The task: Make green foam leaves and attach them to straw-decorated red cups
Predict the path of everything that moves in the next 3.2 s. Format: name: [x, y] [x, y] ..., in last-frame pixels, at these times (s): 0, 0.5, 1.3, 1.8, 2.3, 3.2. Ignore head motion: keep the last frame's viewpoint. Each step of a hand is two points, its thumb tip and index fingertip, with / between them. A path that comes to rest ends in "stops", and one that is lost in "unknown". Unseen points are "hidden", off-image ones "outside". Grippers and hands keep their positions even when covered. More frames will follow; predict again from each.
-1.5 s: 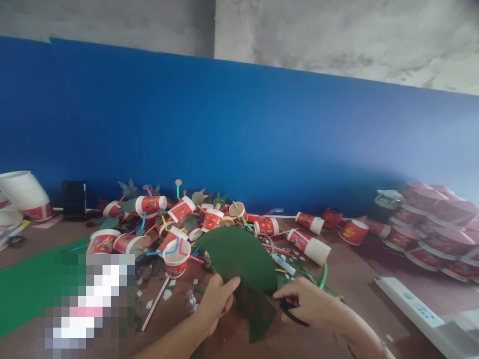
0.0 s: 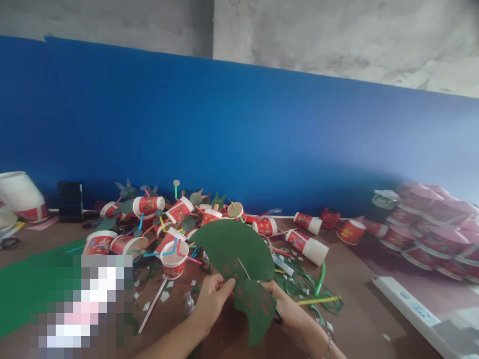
black-handled scissors: [262, 294] [256, 284] [247, 272] [265, 296] [267, 303] [259, 286]
left hand: [239, 276]/[230, 294] [236, 274]/[231, 292] [236, 275]/[229, 292] [235, 274]/[232, 285] [236, 275]/[236, 280] [235, 277]/[237, 285]

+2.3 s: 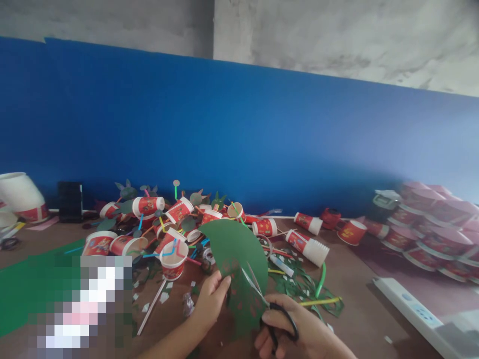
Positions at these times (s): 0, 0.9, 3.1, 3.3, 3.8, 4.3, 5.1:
black-handled scissors: [266, 304] [258, 287] [252, 258] [247, 258] [265, 247] stops
large green foam sheet: [239, 262] [244, 265] [250, 317] stops
green foam piece with reddish marks: hidden hidden [228, 300] [233, 291] [243, 271] [247, 275] [248, 275]
left hand: [235, 276]/[235, 281] [235, 278]/[236, 286] [227, 270]/[226, 279] [228, 263]/[223, 279] [233, 271]/[235, 261] [235, 266]/[236, 271] [228, 261]/[227, 274]
right hand: [259, 308]/[253, 308] [247, 293]/[249, 301] [251, 264]/[245, 269] [238, 265]/[239, 256] [255, 251]/[256, 244] stops

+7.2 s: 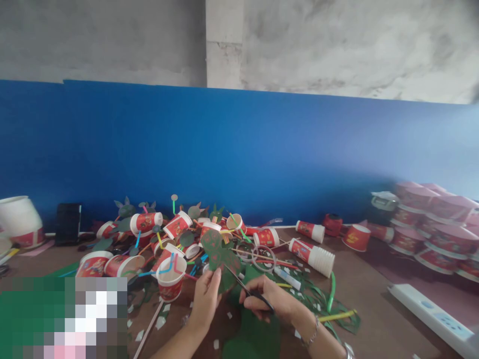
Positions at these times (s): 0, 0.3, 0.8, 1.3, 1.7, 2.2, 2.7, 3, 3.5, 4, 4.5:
black-handled scissors: [246, 290] [244, 290] [243, 289] [242, 289] [241, 288] [243, 288] [245, 290] [244, 288] [271, 283] [260, 292] [258, 284]
green foam piece with reddish marks: [220, 257] [221, 259] [221, 261] [222, 261] [223, 261] [228, 264] [229, 263] [229, 263] [237, 267] [242, 276] [241, 267]
left hand: [222, 270]/[221, 284] [223, 270]/[218, 288] [223, 271]/[222, 287] [223, 272]/[222, 289] [226, 272]/[223, 292] [229, 275]/[227, 294] unknown
right hand: [243, 305]/[242, 306] [240, 304]/[238, 305] [236, 303]/[239, 304] [233, 302]/[239, 305] [230, 301]/[238, 303] [228, 301]/[233, 302] [230, 299]/[231, 283] [235, 301]/[234, 287] [274, 298]/[268, 297] [260, 308]/[255, 305] [254, 297]/[255, 299]

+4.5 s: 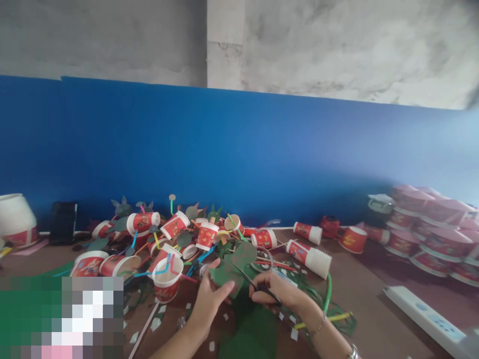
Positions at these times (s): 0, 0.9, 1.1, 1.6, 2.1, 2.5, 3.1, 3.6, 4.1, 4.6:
black-handled scissors: [254, 285] [254, 289] [253, 287] [263, 310] [229, 290] [231, 286] stops
green foam piece with reddish marks: [238, 268] [240, 267] [239, 269] [253, 284] stops
small green foam leaf: hidden hidden hidden [235, 270] [217, 265] [219, 265] stops
left hand: [231, 278]/[218, 260] [230, 283]/[222, 285] [235, 292]/[234, 287] [228, 275]/[224, 282] [219, 267]/[213, 280] [222, 269]/[216, 281] [222, 269]/[216, 283] [222, 269]/[215, 283] [223, 271]/[216, 285] [225, 272]/[217, 285]
right hand: [251, 298]/[252, 300] [251, 302]/[253, 305] [249, 301]/[251, 304] [260, 325]/[262, 329] [220, 294]/[221, 296] [222, 292]/[223, 296] [223, 293]/[223, 296] [222, 291]/[226, 298] stops

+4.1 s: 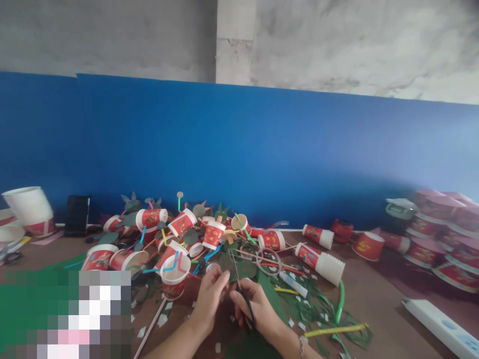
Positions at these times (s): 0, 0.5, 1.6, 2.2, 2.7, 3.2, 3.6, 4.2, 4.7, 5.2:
black-handled scissors: [239, 288] [239, 286] [241, 286] [241, 287] [242, 287] [242, 287] [243, 286] [255, 275] [248, 281] [239, 294]
small green foam leaf: [228, 265] [230, 266] [229, 264] [228, 265] [228, 267] [228, 267] [230, 270] [240, 277] [234, 268] [227, 263]
left hand: [231, 272]/[223, 285] [232, 273]/[224, 285] [231, 272]/[223, 287] [230, 271]/[224, 285] [230, 273]/[228, 283] [227, 273]/[224, 279] [235, 275]/[233, 285] [239, 285]/[237, 291] [233, 271]/[229, 280] [230, 269]/[226, 280]
right hand: [231, 292]/[232, 299] [231, 290]/[234, 298] [232, 291]/[234, 297] [230, 291]/[235, 299] [231, 293]/[236, 300] [229, 295]/[237, 300] [229, 291]/[238, 297] [242, 274]/[246, 278] [237, 282]/[239, 286] [226, 300]/[228, 304]

